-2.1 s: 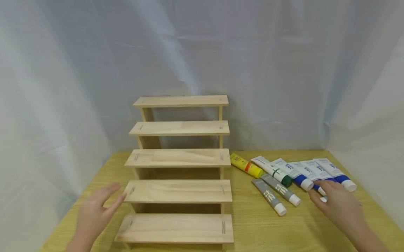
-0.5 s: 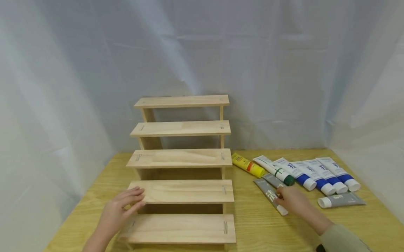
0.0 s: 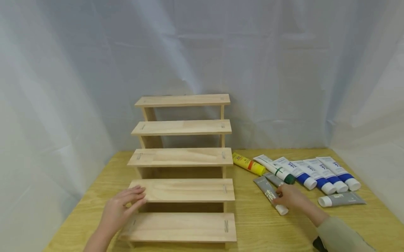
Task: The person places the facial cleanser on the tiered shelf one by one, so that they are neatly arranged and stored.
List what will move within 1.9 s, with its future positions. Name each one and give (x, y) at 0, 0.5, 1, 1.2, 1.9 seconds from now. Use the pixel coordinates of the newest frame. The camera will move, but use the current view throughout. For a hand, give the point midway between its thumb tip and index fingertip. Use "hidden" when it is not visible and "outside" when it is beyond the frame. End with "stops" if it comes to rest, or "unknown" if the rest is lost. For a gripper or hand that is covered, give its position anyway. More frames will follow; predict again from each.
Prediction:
gray cleanser tube with white cap: (270, 195) (271, 197) (266, 175) (263, 163) (242, 125)
right hand: (266, 196) (266, 197) (262, 178) (259, 168) (236, 135)

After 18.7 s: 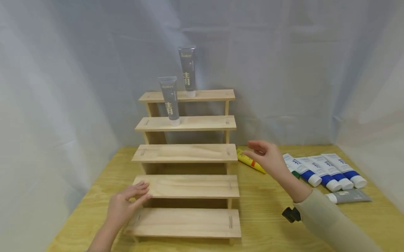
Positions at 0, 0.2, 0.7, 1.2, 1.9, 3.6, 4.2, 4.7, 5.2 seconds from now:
right hand: (239, 147) (251, 155) (280, 171) (307, 186) (330, 196) (334, 192) (333, 190) stops

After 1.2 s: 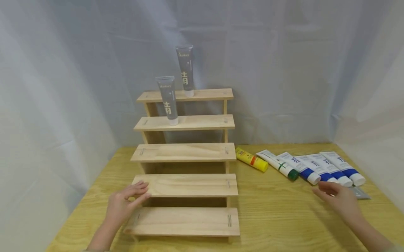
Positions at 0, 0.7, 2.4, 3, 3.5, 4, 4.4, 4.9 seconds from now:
gray cleanser tube with white cap: (359, 193) (359, 193) (344, 194) (344, 193) (344, 193) (344, 189) (327, 174) (303, 161)
right hand: (306, 184) (329, 194) (333, 190) (332, 189) (333, 189) (333, 186) (319, 175) (297, 160)

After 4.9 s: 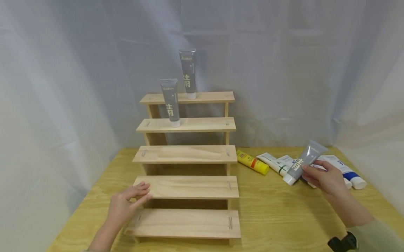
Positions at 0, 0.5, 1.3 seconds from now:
gray cleanser tube with white cap: (304, 162) (279, 145) hidden
right hand: (297, 163) (273, 143) unknown

